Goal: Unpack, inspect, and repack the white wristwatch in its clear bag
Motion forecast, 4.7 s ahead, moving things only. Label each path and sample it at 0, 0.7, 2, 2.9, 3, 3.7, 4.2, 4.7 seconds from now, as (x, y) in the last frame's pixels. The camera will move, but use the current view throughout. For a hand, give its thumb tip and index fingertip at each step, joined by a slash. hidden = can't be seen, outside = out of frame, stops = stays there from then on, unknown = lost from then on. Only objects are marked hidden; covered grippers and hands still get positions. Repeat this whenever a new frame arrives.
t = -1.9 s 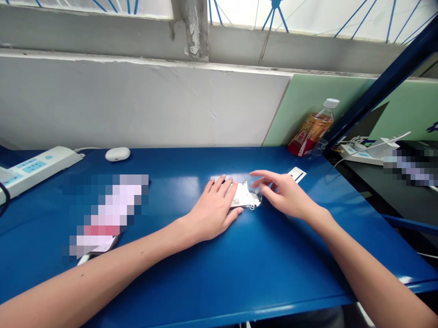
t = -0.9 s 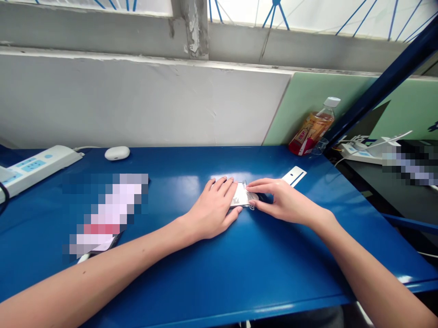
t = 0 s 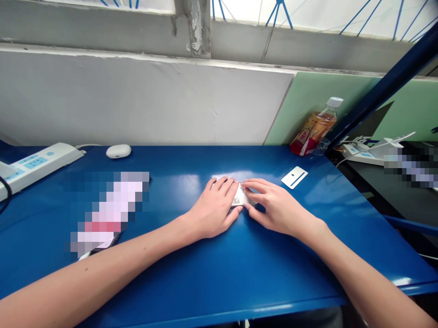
right hand: (249, 204)/(242, 204) (259, 188)/(245, 183) (260, 191)/(248, 186) (259, 191)/(249, 190) (259, 190)/(249, 190) (258, 194)/(247, 189) (253, 201)/(248, 195) (258, 191)/(260, 200)

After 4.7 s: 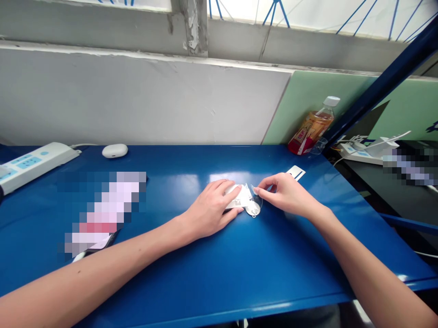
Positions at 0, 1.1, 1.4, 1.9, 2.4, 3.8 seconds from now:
left hand: (242, 209)/(245, 190) (241, 210)/(244, 191) (241, 209)/(244, 191) (242, 209)/(242, 186) (240, 207)/(246, 176) (242, 217)/(244, 186)
right hand: (256, 190)/(257, 199) (250, 202)/(248, 206) (253, 208)/(245, 197) (249, 200)/(245, 200) (257, 191)/(246, 186) (261, 219)/(250, 177)

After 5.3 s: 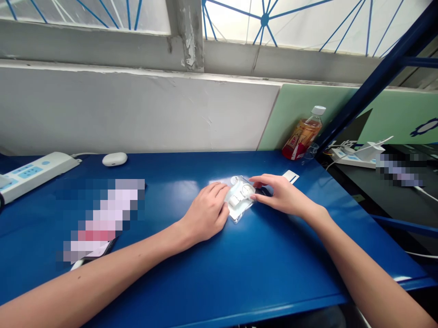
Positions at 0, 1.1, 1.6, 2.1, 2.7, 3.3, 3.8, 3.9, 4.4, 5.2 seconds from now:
left hand: (228, 204)/(232, 190) (234, 209)/(226, 187) (234, 209)/(228, 188) (235, 207)/(229, 190) (236, 208)/(230, 191) (236, 203)/(234, 191) (229, 199)/(233, 178) (233, 204)/(235, 182) (238, 209)/(232, 187) (237, 213)/(231, 191)
right hand: (253, 195)/(248, 182) (255, 210)/(248, 181) (255, 211)/(247, 182) (255, 209)/(245, 185) (255, 208)/(245, 186) (254, 201)/(243, 186) (255, 186)/(251, 189) (253, 186)/(250, 188) (252, 215)/(244, 189) (257, 200)/(245, 191)

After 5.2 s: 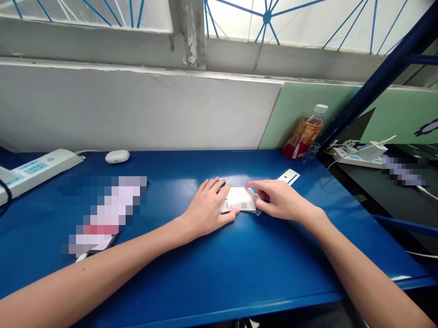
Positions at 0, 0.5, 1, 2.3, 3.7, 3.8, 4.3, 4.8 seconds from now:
white wristwatch: hidden hidden hidden (254, 199) (252, 181) (245, 176) (240, 179) (235, 183)
clear plastic bag with white label: (239, 200) (239, 199) (238, 197) (230, 198) (215, 197) stops
left hand: (237, 210)/(232, 189) (237, 209)/(232, 193) (235, 208)/(231, 189) (226, 214)/(226, 187) (240, 217)/(247, 202) (245, 210)/(250, 205) (241, 203)/(255, 218) (240, 203)/(255, 219)
right hand: (257, 198)/(245, 188) (258, 198)/(247, 194) (260, 196)/(257, 198) (261, 201)/(260, 195) (252, 163)/(244, 177) (246, 158)/(235, 169) (244, 166)/(223, 166) (243, 166)/(219, 175)

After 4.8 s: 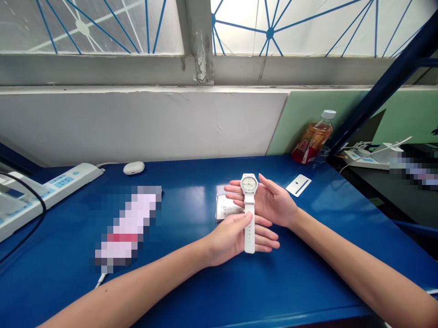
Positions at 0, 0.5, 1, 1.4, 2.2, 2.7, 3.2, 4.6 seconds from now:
white wristwatch: (249, 191) (247, 190) (257, 184) (253, 192) (254, 190) (265, 180) (251, 199) (253, 201)
left hand: (255, 211)/(272, 227) (253, 208)/(269, 222) (261, 216)/(264, 217) (262, 219)/(271, 227) (261, 217)/(271, 224) (249, 203)/(266, 209) (263, 220)/(264, 219) (265, 218)/(270, 225)
right hand: (256, 174)/(233, 184) (255, 178)/(231, 187) (258, 178)/(251, 180) (255, 180)/(237, 178) (259, 176)/(237, 176) (270, 169)/(264, 169) (249, 195)/(250, 191) (266, 168)/(236, 182)

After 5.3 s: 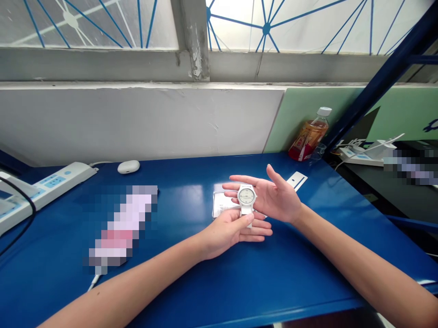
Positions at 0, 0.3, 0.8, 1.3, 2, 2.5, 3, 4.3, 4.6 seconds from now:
white wristwatch: (246, 198) (248, 199) (246, 192) (249, 198) (259, 191) (255, 195) (255, 199) hidden hidden
clear plastic bag with white label: (225, 203) (225, 203) (225, 203) (225, 203) (237, 203) stops
left hand: (259, 215)/(265, 219) (262, 216)/(269, 224) (256, 210)/(261, 206) (236, 205)/(249, 192) (235, 211)/(238, 191) (233, 209)/(238, 193) (237, 213)/(240, 195) (236, 211)/(238, 194) (237, 218)/(238, 194)
right hand: (265, 162)/(232, 179) (261, 166)/(230, 183) (267, 168)/(252, 163) (252, 196)/(245, 192) (266, 187)/(261, 189) (264, 192)/(260, 191) (253, 200)/(249, 195) (254, 206)/(245, 184) (257, 197)/(248, 187)

